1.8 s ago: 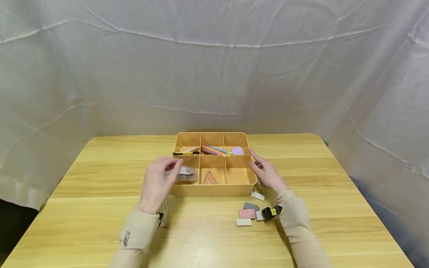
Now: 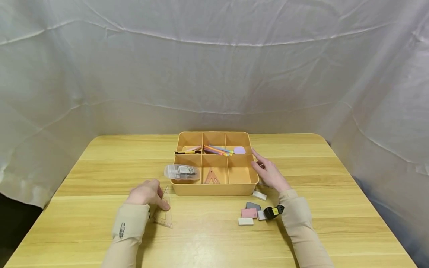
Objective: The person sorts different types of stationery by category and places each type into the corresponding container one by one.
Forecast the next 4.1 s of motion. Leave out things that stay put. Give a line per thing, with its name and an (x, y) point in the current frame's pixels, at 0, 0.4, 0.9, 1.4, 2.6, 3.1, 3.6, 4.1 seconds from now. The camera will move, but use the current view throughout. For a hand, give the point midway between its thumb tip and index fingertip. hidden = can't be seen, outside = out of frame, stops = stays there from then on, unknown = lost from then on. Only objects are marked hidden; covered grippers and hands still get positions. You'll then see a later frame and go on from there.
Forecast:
clear triangle ruler: (164, 213) (164, 213) (161, 206) (158, 194) (155, 183) (141, 154) (141, 142) (170, 147)
left hand: (166, 203) (168, 201) (165, 194) (160, 194) (157, 188) (144, 161) (144, 148) (163, 150)

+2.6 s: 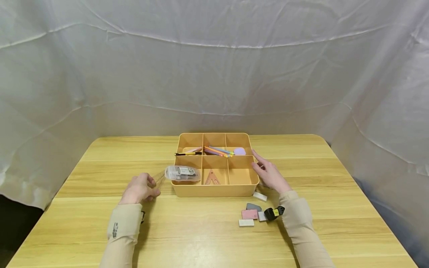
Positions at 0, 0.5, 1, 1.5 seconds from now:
clear triangle ruler: (156, 185) (141, 155) (142, 143) (171, 148)
left hand: (157, 189) (145, 162) (144, 149) (164, 151)

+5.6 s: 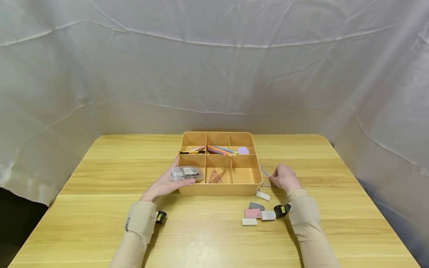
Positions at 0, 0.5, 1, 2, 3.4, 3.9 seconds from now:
translucent gray triangle ruler: (266, 176) (267, 174) (266, 171) (266, 174) (267, 159) (251, 154)
right hand: (273, 179) (272, 178) (267, 183) (268, 182) (273, 166) (262, 158)

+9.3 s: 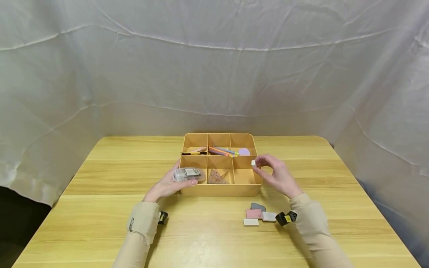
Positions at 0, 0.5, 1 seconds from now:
slim white eraser: (253, 163) (247, 169) (246, 173)
right hand: (255, 167) (249, 172) (248, 175)

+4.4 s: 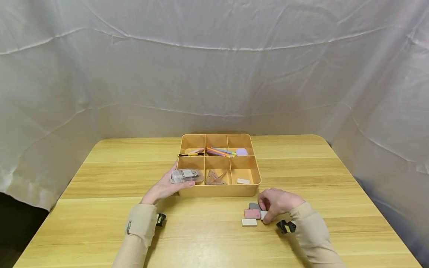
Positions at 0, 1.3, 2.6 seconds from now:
light gray rounded eraser: (264, 215) (260, 171) (239, 172)
right hand: (267, 217) (260, 174) (246, 165)

